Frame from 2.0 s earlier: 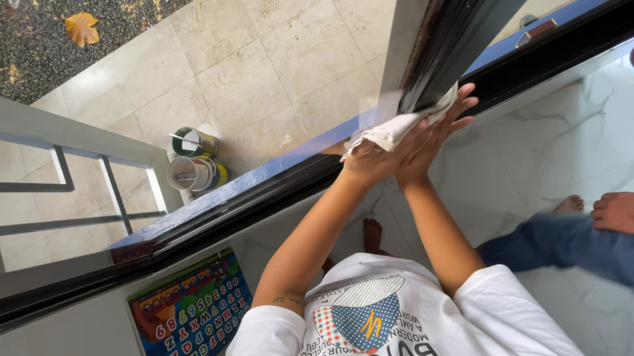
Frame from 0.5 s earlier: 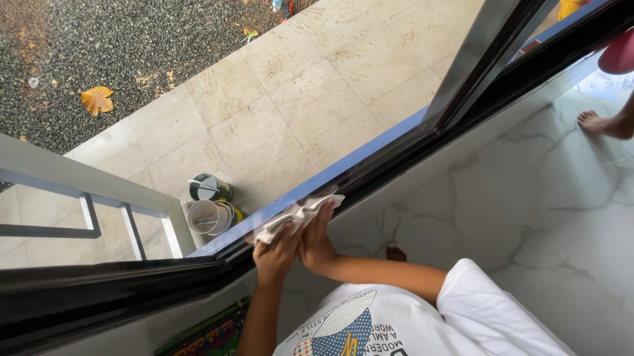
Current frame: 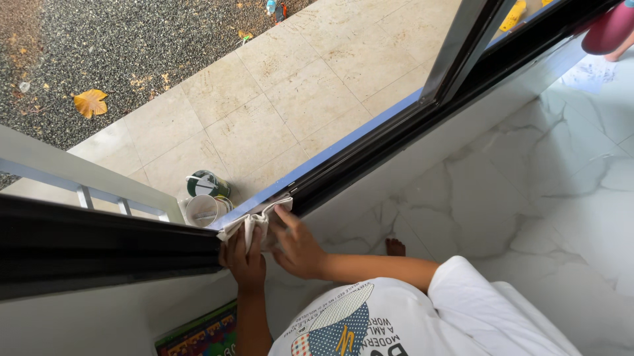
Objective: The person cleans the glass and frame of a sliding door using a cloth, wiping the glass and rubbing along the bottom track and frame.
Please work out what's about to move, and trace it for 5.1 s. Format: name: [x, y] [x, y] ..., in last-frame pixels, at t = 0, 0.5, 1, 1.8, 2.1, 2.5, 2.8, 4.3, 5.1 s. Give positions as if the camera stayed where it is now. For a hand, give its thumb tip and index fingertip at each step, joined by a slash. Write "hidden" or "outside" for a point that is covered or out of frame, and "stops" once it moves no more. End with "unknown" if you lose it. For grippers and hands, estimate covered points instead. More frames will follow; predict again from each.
white cleaning cloth: [254, 221] [266, 238] [288, 259] [320, 236] [297, 207] [287, 224] [274, 208] [307, 232] [294, 227]
left hand: [254, 248]/[260, 234] [249, 263]/[242, 250] [311, 271]/[296, 242] [269, 254]/[271, 246] [260, 235]/[264, 231] [254, 248]/[264, 265] [249, 236]/[248, 237] [270, 264]/[267, 262] [251, 256]/[249, 251]
right hand: [269, 250]/[271, 219] [297, 224]/[285, 214] [306, 261]/[307, 272] [344, 217]/[339, 211] [320, 195]/[321, 184] [316, 207]/[319, 201] [297, 216]/[305, 198] [341, 217]/[330, 217] [337, 206]/[341, 210]

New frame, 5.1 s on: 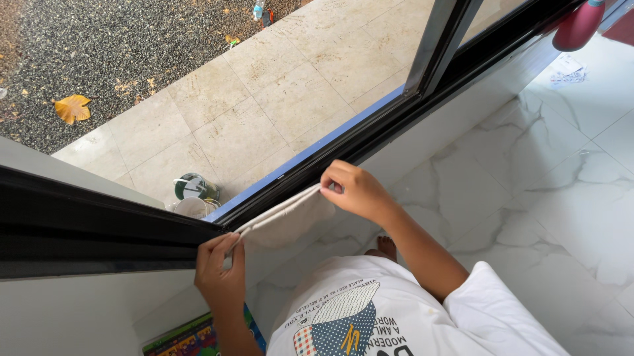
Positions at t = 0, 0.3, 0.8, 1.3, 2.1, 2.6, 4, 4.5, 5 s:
white cleaning cloth: [284, 216] [269, 200] [272, 196] [278, 190] [361, 134] [381, 117] [257, 153] [358, 74] [390, 64]
left hand: [242, 246]/[239, 241] [232, 226]/[239, 227] [265, 225]/[253, 216] [292, 208]/[276, 194] [370, 155]/[367, 135] [388, 138]/[388, 122] [279, 171]/[251, 149] [370, 94]/[364, 68] [407, 83]/[409, 58]
right hand: [327, 194]/[330, 197] [308, 176]/[309, 176] [278, 211]/[285, 185] [291, 201]/[286, 183] [372, 146]/[375, 120] [387, 131]/[404, 100] [278, 182]/[264, 151] [366, 102]/[372, 59] [397, 90]/[410, 54]

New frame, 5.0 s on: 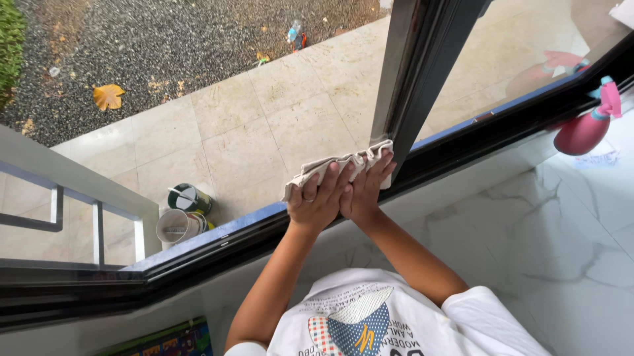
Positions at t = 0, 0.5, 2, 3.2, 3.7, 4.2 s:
white cleaning cloth: [339, 166] [233, 109] [317, 31] [240, 12] outside [4, 166]
left hand: [349, 192]/[353, 169] [265, 164]/[253, 105] [338, 5]/outside unknown
right hand: [348, 189]/[362, 159] [265, 156]/[298, 93] [343, 17]/outside outside outside unknown

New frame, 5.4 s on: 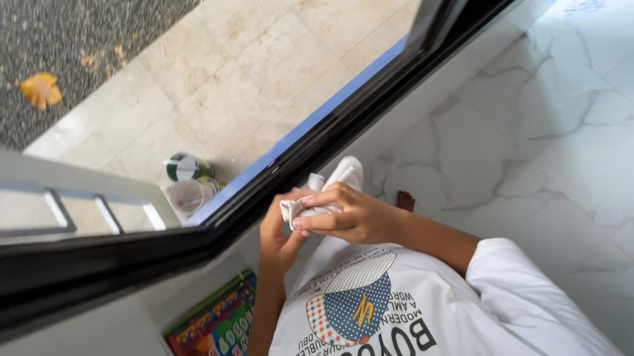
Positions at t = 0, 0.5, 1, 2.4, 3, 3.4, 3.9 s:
white cleaning cloth: [322, 190] [487, 143] [553, 83] outside outside outside [458, 24]
left hand: [316, 243]/[300, 199] [481, 163]/[477, 149] [498, 112]/[495, 106] outside outside outside [452, 66]/[448, 52]
right hand: [315, 229]/[305, 228] [485, 173]/[489, 105] [602, 71]/[603, 64] outside outside outside [466, 36]/[462, 33]

